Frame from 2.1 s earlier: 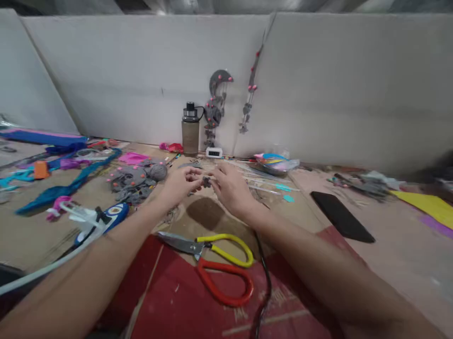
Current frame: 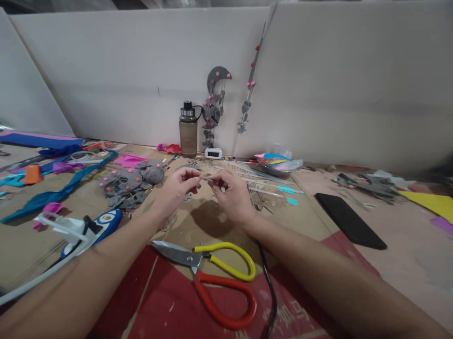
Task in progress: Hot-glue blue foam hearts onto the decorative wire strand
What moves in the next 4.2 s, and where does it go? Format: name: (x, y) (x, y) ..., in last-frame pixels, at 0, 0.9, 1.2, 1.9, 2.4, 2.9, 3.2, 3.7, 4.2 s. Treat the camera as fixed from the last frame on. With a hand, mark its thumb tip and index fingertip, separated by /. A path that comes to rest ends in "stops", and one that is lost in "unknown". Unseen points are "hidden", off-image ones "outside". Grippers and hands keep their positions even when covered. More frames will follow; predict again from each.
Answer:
small grey felt cutout: (207, 179) (206, 181) (206, 183) (205, 186) (206, 184) (205, 184) (205, 183) (188, 171) (188, 170)
left hand: (202, 179)/(201, 176) (206, 188)/(205, 174) (206, 186)/(204, 173) (205, 180)/(203, 179) (208, 185)/(203, 188) (202, 178)/(203, 181) (204, 177)/(204, 184) (191, 176)/(188, 174) (185, 172)/(184, 167)
right hand: (212, 182)/(208, 183) (215, 178)/(211, 177) (211, 181)/(211, 184) (210, 183)/(210, 188) (212, 182)/(210, 182) (210, 183)/(209, 183) (210, 183)/(209, 184) (199, 200)/(194, 194) (194, 209)/(191, 194)

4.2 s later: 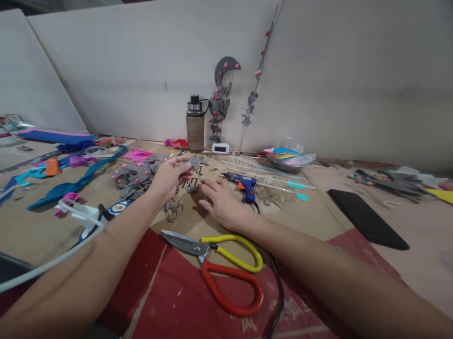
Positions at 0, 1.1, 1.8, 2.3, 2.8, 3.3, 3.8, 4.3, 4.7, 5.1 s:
small grey felt cutout: (195, 162) (207, 188) (200, 185) (206, 185) (200, 181) (199, 184) (203, 182) stops
left hand: (191, 164)/(191, 159) (207, 183)/(207, 179) (200, 180)/(200, 182) (197, 170)/(198, 171) (199, 173)/(199, 170) (198, 170)/(196, 168) (198, 175)/(200, 172) (198, 178)/(201, 178) (196, 178)/(200, 179) (195, 177)/(201, 175)
right hand: (200, 201)/(197, 186) (216, 196)/(212, 192) (205, 189)/(206, 187) (210, 182)/(210, 180) (208, 187)/(201, 186) (202, 193)/(201, 192) (205, 190)/(205, 187) (238, 176)/(240, 172) (245, 191)/(250, 189) (248, 187)/(248, 189)

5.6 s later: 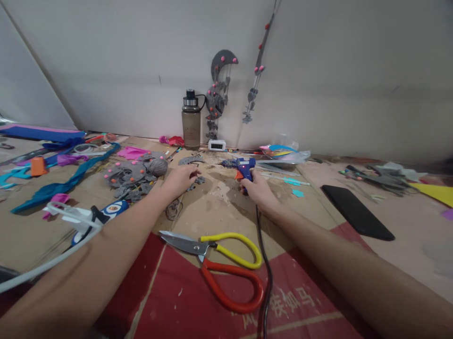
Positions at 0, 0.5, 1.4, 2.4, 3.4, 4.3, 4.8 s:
blue hot glue gun: (243, 167) (238, 171) (232, 173) stops
right hand: (242, 182)/(241, 177) (235, 185)/(233, 178) (230, 179)/(231, 182) (229, 182)/(231, 180) stops

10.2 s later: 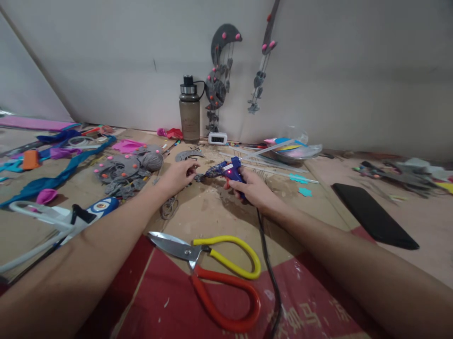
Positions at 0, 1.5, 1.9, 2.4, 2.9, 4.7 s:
small grey felt cutout: (199, 178) (199, 178) (199, 178) (199, 178) (199, 178) (190, 162)
left hand: (194, 174)/(200, 168) (193, 174)/(200, 168) (194, 174)/(201, 167) (194, 174)/(200, 168) (194, 174)/(200, 168) (198, 165)/(193, 160)

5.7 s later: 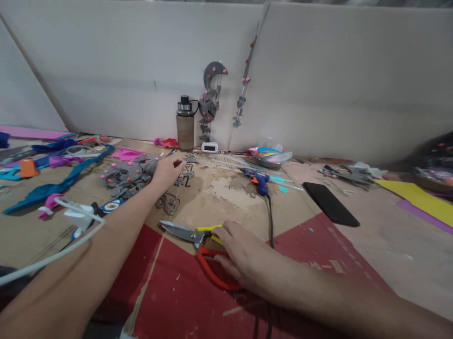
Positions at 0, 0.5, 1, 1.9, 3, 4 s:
red and yellow handled scissors: (207, 244) (268, 211) (312, 224) (304, 218) stops
right hand: (216, 256)/(214, 243) (273, 222)/(271, 212) (316, 229)/(317, 228) (204, 196)/(190, 204) (191, 329)/(158, 321) (175, 221)/(172, 230)

